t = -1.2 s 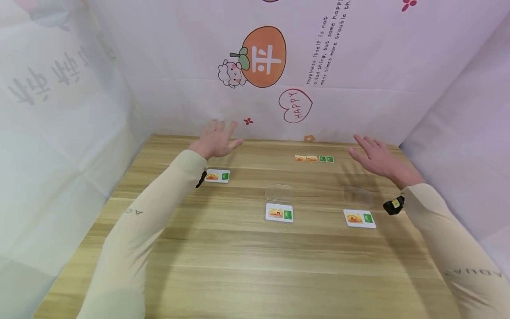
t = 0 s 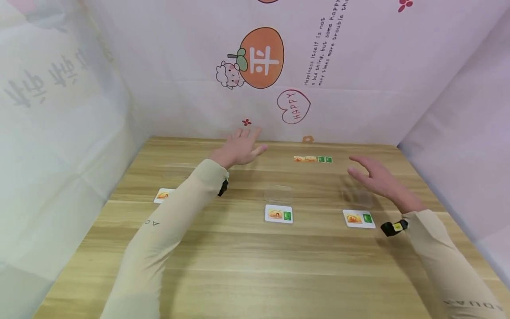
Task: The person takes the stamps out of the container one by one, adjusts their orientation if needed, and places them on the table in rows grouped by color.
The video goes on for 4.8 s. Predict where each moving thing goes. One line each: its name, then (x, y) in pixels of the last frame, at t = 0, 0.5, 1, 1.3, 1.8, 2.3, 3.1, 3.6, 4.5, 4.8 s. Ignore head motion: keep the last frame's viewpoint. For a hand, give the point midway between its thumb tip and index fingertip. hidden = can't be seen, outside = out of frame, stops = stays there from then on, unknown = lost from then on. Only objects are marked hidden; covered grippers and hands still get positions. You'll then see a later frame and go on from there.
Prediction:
left hand: (270, 138) (285, 149) (302, 163) (306, 167) (310, 175) (317, 183) (332, 198) (339, 208) (350, 221) (354, 221)
right hand: (354, 165) (360, 174) (362, 181) (363, 185) (363, 192) (363, 199) (362, 210) (361, 214) (361, 217) (362, 219)

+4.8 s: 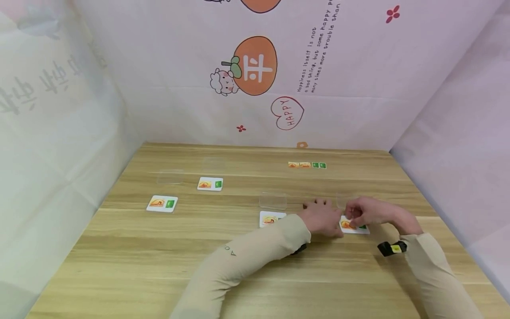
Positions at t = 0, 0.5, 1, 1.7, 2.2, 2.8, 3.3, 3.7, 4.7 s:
orange stamp: (348, 224) (348, 224) (349, 225) (350, 225) (349, 223) (350, 221) (352, 218) (354, 216) (346, 205)
left hand: (348, 225) (350, 226) (350, 227) (351, 226) (352, 226) (348, 227) (346, 225) (346, 223) (333, 220)
right hand: (355, 224) (356, 223) (356, 224) (358, 222) (359, 220) (361, 219) (364, 217) (366, 214) (357, 204)

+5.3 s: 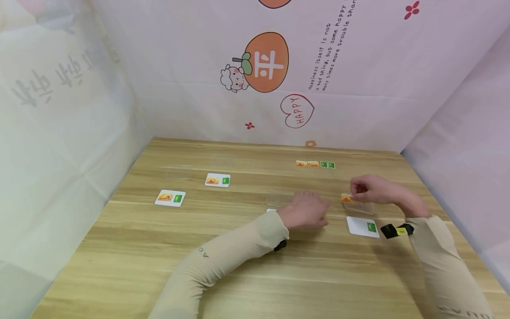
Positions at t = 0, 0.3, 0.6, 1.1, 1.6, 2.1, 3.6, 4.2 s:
orange stamp: (348, 199) (346, 196) (344, 193) (335, 188) (327, 183) (320, 180) (303, 170) (296, 169)
left hand: (333, 216) (327, 212) (321, 208) (313, 200) (306, 195) (295, 190) (269, 196) (258, 200)
right hand: (359, 198) (357, 195) (354, 192) (345, 188) (337, 183) (329, 179) (311, 169) (304, 168)

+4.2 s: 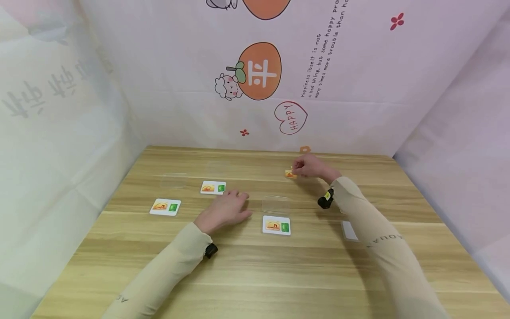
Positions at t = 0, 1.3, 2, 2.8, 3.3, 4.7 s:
left hand: (254, 206) (249, 214) (249, 215) (250, 215) (250, 215) (286, 200)
right hand: (298, 173) (295, 167) (293, 166) (292, 167) (296, 164) (314, 172)

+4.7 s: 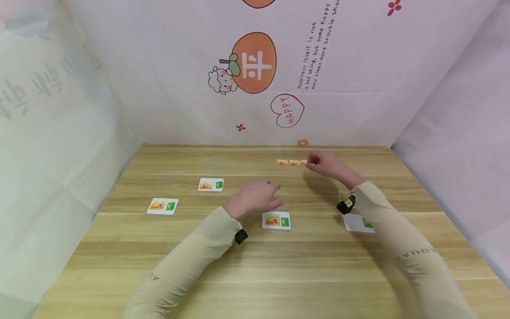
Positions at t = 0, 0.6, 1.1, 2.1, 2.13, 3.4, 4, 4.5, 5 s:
left hand: (285, 196) (307, 196) (316, 195) (338, 207) (339, 208) (358, 220) (362, 224) (360, 224) (358, 225)
right hand: (313, 166) (325, 171) (335, 177) (353, 193) (353, 194) (369, 214) (371, 219) stops

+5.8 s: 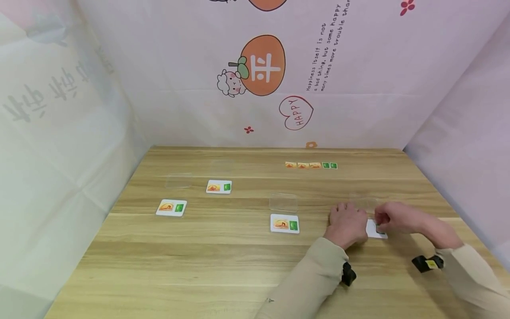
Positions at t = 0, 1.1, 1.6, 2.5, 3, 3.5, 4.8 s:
green stamp: (381, 229) (380, 225) (381, 221) (376, 208) (371, 200) (368, 191) (356, 180)
right hand: (382, 228) (383, 221) (385, 217) (382, 206) (377, 198) (374, 189) (360, 177)

